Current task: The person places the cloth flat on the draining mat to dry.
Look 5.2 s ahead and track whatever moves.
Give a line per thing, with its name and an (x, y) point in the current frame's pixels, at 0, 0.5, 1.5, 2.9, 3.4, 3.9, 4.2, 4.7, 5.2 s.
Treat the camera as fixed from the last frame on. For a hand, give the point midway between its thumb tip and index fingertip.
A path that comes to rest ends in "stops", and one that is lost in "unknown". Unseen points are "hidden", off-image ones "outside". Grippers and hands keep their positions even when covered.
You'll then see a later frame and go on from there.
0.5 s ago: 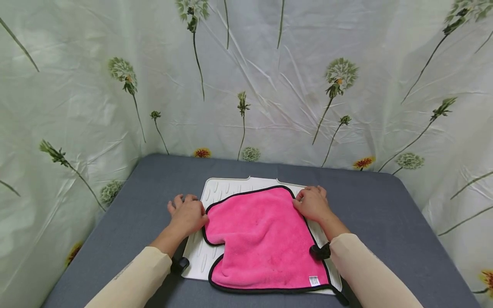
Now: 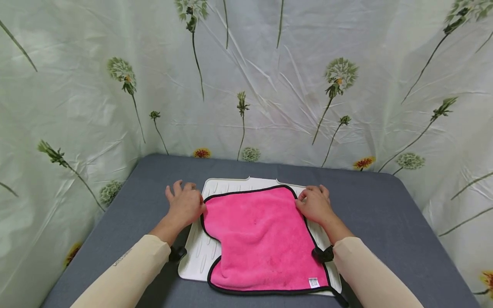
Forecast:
left hand: (199, 209) (207, 188) (201, 194) (207, 259) (205, 260) (203, 262) (200, 263) (193, 266) unknown
right hand: (298, 204) (304, 204) (318, 215) (324, 283) (324, 293) (326, 294) (327, 294) (328, 298) unknown

